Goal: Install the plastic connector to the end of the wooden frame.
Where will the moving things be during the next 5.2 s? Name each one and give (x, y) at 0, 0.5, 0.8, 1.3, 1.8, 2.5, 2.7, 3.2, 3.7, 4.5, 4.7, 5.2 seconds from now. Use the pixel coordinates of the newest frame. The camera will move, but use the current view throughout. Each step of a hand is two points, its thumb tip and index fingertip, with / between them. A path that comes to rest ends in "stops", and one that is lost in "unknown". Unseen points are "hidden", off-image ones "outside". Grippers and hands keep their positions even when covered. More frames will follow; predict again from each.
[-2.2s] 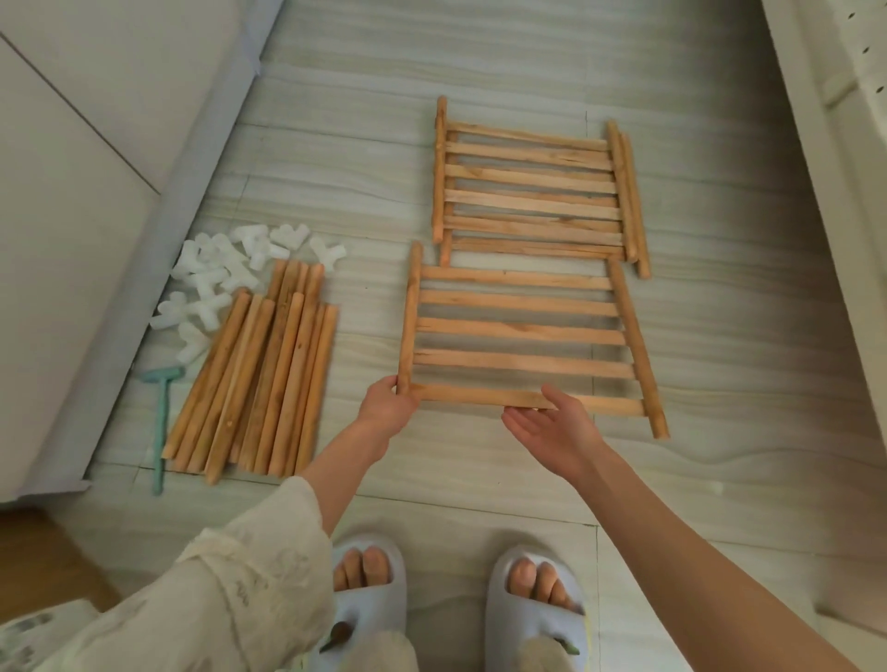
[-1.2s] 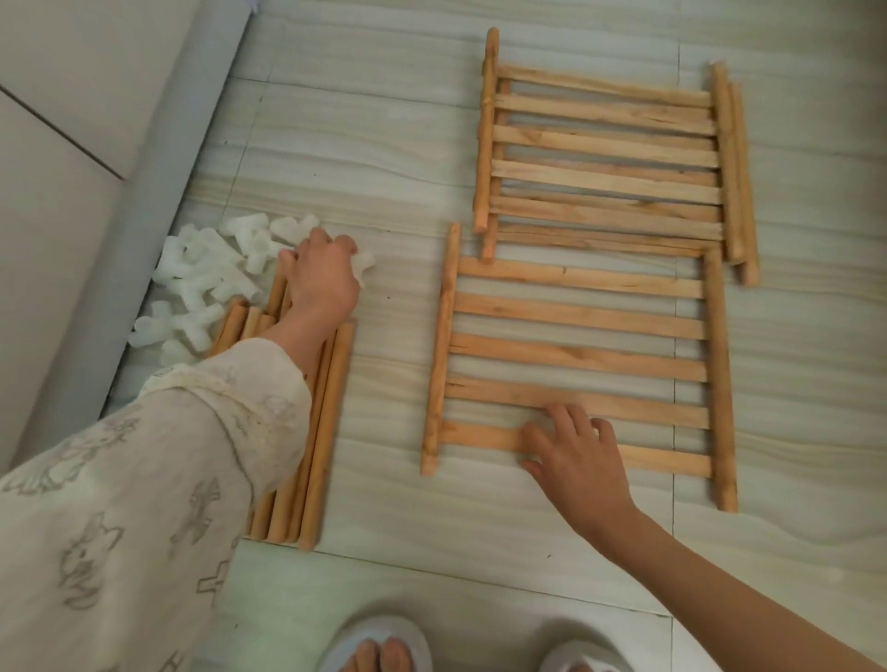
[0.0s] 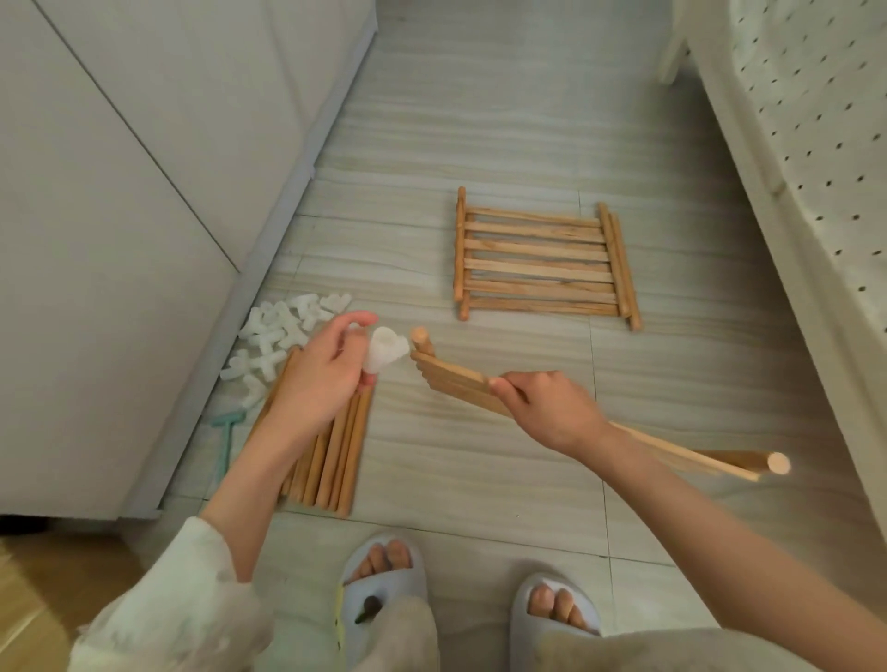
slatted wooden frame: (575, 423) (571, 425) (573, 426) (571, 433) (574, 431) (573, 426) (568, 423) (551, 419) (544, 416) (562, 419) (571, 427) (565, 427)
white plastic connector: (384, 348) (389, 330) (418, 335) (431, 345) (441, 339) (440, 334) (432, 329) (433, 325) (435, 328) (430, 324) (428, 328) (431, 332)
round wooden stick: hidden hidden hidden hidden hidden hidden hidden (310, 413) (317, 407) (345, 259) (392, 258) (456, 277)
left hand: (357, 323)/(383, 318) (369, 293)/(386, 290) (403, 290)/(424, 265) (425, 303)/(447, 282) (436, 301)/(460, 287) (433, 297)/(432, 263) (402, 308)/(411, 281) (315, 445)/(310, 431) (324, 432)/(303, 421) (351, 282)/(372, 283) (391, 257)/(437, 281) (450, 296)/(472, 309)
right hand: (490, 372)/(492, 394) (483, 379)/(479, 393) (482, 387)/(480, 403) (488, 386)/(493, 400) (493, 380)/(504, 400) (488, 386)/(504, 382) (488, 387)/(505, 377) (489, 382)/(516, 390) (486, 381)/(515, 392) (485, 380)/(499, 380) (491, 369)/(495, 374) (497, 231)/(474, 261)

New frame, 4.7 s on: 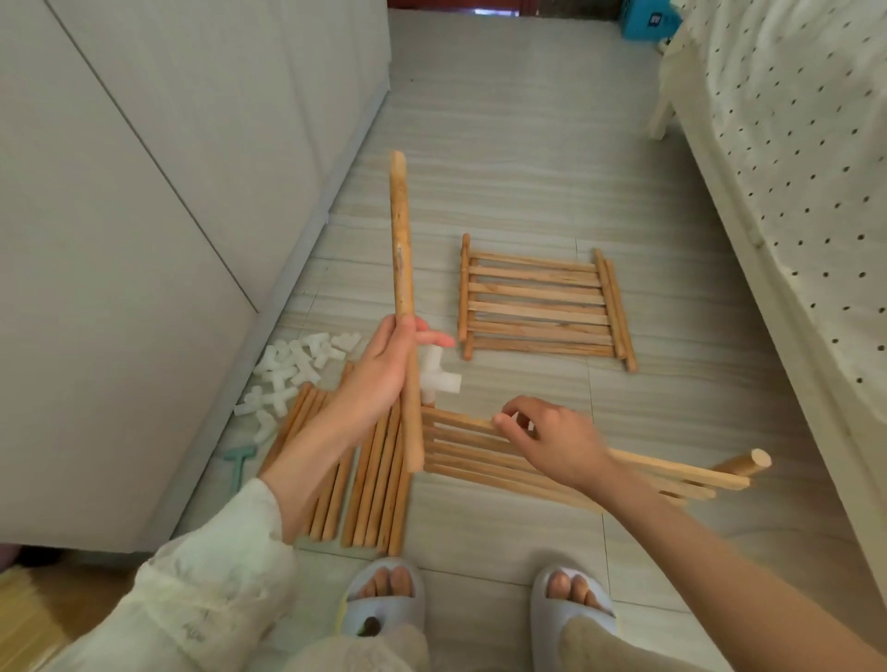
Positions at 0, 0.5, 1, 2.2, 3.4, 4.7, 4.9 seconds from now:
slatted wooden frame: (568, 468) (561, 469) (567, 476) (565, 477) (547, 426) (548, 416) (552, 424)
white plastic connector: (437, 376) (439, 378) (441, 381) (439, 382) (439, 363) (444, 354) (428, 333)
round wooden stick: (406, 313) (462, 330) (607, 338) (606, 429) (592, 360) stops
white plastic connector: hidden hidden hidden hidden hidden (467, 329) (500, 363)
left hand: (405, 312)/(445, 333) (457, 347)/(476, 357) (434, 355)/(440, 342) (430, 358)/(451, 361) (367, 407)/(375, 402) (441, 299)/(460, 297) (475, 337)/(491, 334)
right hand: (493, 412)/(497, 416) (499, 291)/(478, 315) (574, 273)/(558, 292) (515, 411)/(524, 406) (485, 396)/(504, 409) (482, 393)/(496, 407) (499, 388)/(497, 395)

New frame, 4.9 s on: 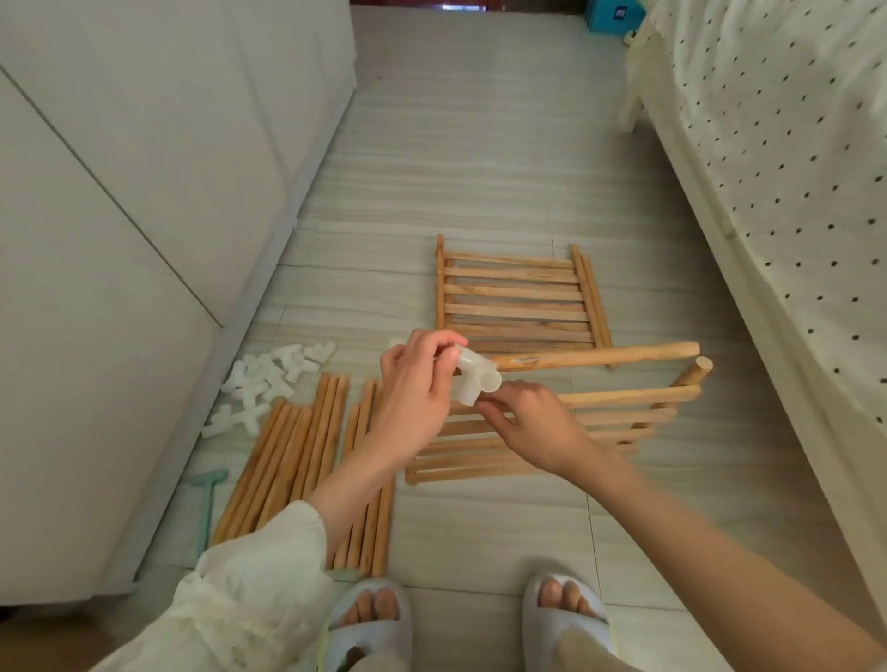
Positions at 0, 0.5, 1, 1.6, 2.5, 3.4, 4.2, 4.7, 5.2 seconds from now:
slatted wooden frame: (534, 434) (548, 451) (551, 466) (542, 481) (537, 487) (539, 491) (538, 497) (542, 498) (530, 488)
white plastic connector: (398, 346) (401, 362) (394, 358) (391, 406) (384, 403) (386, 402) (375, 409) (378, 418) (373, 412)
round wooden stick: (571, 359) (575, 376) (545, 386) (554, 418) (548, 418) (546, 419) (527, 424) (529, 432) (523, 414)
white plastic connector: (475, 374) (470, 399) (722, 366) (797, 425) (737, 423) (746, 438) (718, 437) (726, 443) (707, 417)
left hand: (448, 349)/(465, 344) (456, 367)/(473, 365) (461, 385)/(474, 370) (614, 452)/(596, 402) (622, 428)/(586, 396) (616, 437)/(575, 417) (658, 448)/(656, 409) (732, 451)/(696, 431) (708, 428)/(672, 398)
right hand: (477, 399)/(475, 406) (476, 393)/(475, 396) (719, 368)/(720, 354) (797, 424)/(780, 407) (741, 401)/(725, 416) (752, 406)/(782, 447) (751, 460)/(723, 441) (671, 468)/(664, 452) (664, 458)/(657, 459)

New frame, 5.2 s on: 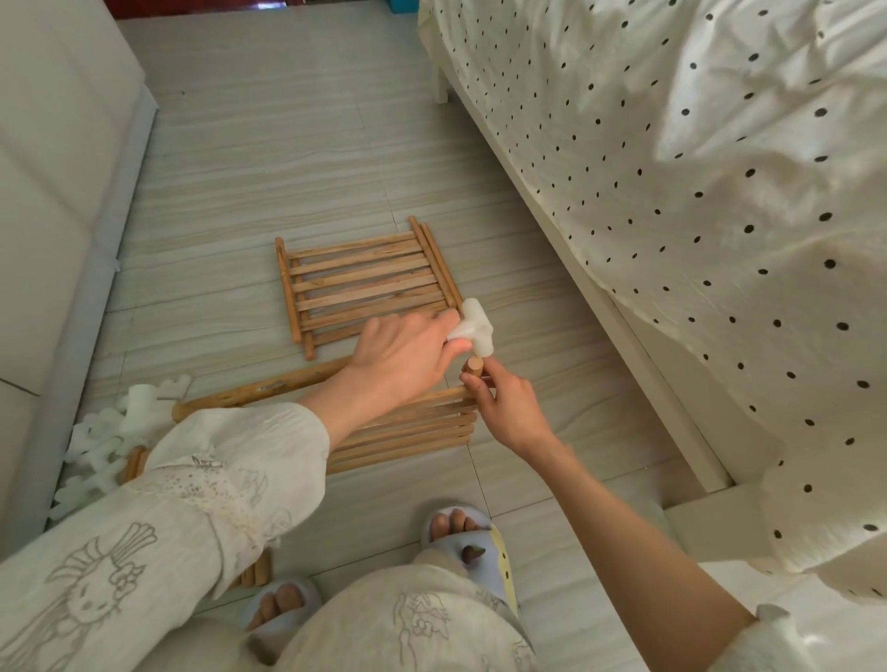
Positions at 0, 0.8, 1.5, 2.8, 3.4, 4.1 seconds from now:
slatted wooden frame: (360, 438) (360, 428) (342, 427) (348, 429) (345, 425) (339, 459)
white plastic connector: (146, 416) (133, 457) (149, 367) hidden (182, 407) (251, 485)
round wooden stick: (319, 374) (317, 400) (310, 359) (316, 335) (336, 336) (358, 370)
white plastic connector: (473, 327) (472, 332) (465, 330) (462, 289) (455, 271) (441, 265)
left hand: (470, 335)/(449, 321) (493, 344)/(461, 353) (482, 338)/(447, 321) (173, 323)/(206, 315) (195, 407)/(195, 366) (289, 481)/(254, 500)
right hand: (464, 373)/(464, 376) (457, 386)/(459, 394) (458, 375)/(454, 383) (449, 321)/(449, 333) (453, 317)/(449, 318) (353, 329)/(389, 339)

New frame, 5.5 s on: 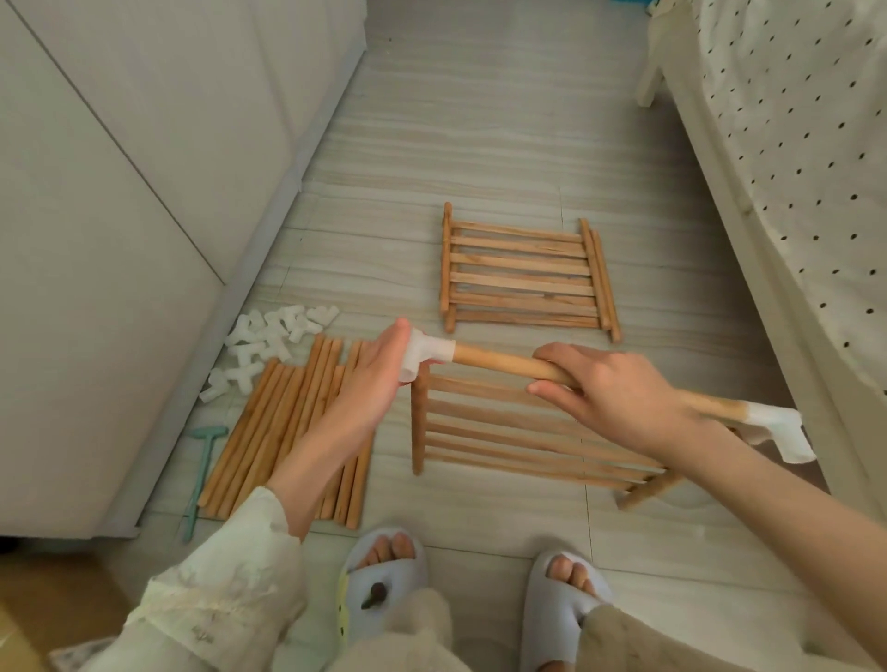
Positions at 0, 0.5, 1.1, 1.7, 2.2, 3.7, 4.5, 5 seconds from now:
slatted wooden frame: (547, 436) (551, 457) (548, 444) (549, 447) (519, 455) (488, 348) (561, 378) (536, 392)
white plastic connector: (423, 352) (449, 378) (454, 358) (479, 349) (460, 374) (553, 235) (737, 415) (693, 429)
round wooden stick: (599, 382) (621, 418) (625, 398) (626, 373) (582, 377) hidden (686, 469) (658, 490)
white plastic connector: (783, 430) (807, 479) (802, 455) (759, 407) (694, 387) (675, 352) (631, 512) (614, 518)
left hand: (404, 314)/(431, 337) (431, 345)/(444, 370) (428, 324)/(470, 351) (462, 365)/(488, 385) (451, 404)/(485, 403) (524, 242)/(536, 275) (695, 385)/(704, 373) (668, 404)/(683, 391)
right hand: (527, 385)/(534, 362) (513, 393)/(515, 386) (519, 369)/(525, 382) (539, 344)/(569, 377) (425, 393)/(480, 393) (530, 213)/(554, 264) (749, 362)/(718, 401) (724, 393)/(694, 418)

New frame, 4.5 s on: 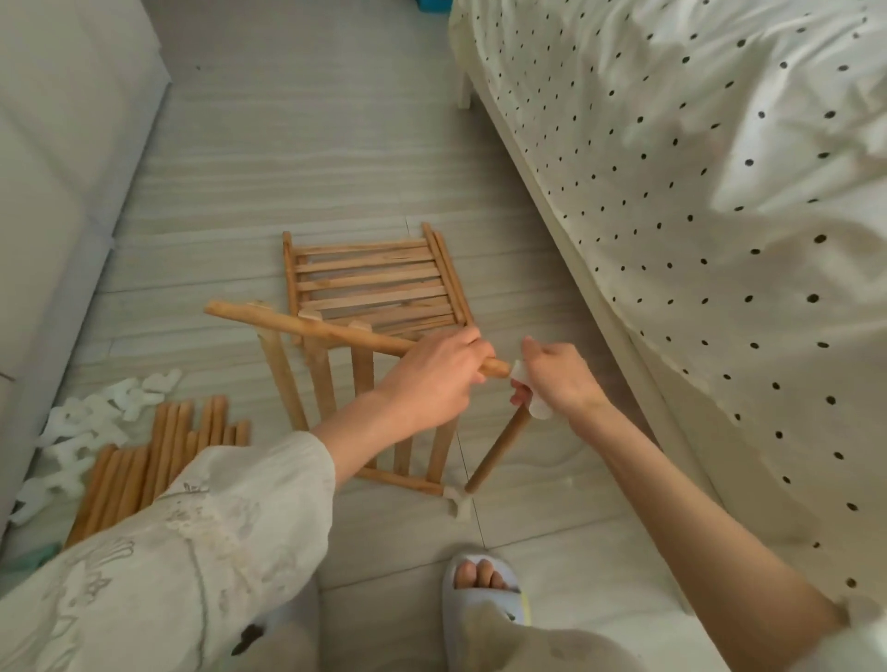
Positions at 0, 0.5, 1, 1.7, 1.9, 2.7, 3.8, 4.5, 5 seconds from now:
slatted wooden frame: (374, 395) (349, 416) (340, 430) (320, 416) (329, 410) (349, 394) (322, 399) (329, 401) (340, 342)
white plastic connector: (528, 387) (496, 409) (492, 406) (486, 401) (489, 402) (482, 408) (454, 412) (215, 362) (84, 546)
round wooden stick: (499, 446) (478, 473) (475, 475) (458, 458) (459, 457) (460, 467) (443, 470) (437, 419) (422, 356)
white plastic connector: (459, 502) (443, 513) (440, 517) (425, 508) (429, 497) (453, 504) (440, 490) (410, 485) (383, 427)
left hand: (488, 370)/(496, 356) (466, 394)/(479, 378) (456, 416)/(473, 397) (460, 410)/(464, 383) (482, 418)/(481, 345) (514, 427)/(495, 393) (487, 423)/(473, 398) (223, 381)/(240, 337) (75, 550)/(73, 554)
right hand: (529, 337)/(510, 379) (514, 370)/(493, 400) (505, 375)/(485, 402) (499, 334)/(464, 380) (497, 407)/(471, 408) (463, 420)/(454, 416) (448, 426)/(435, 417) (432, 388)/(436, 387) (422, 320)/(437, 328)

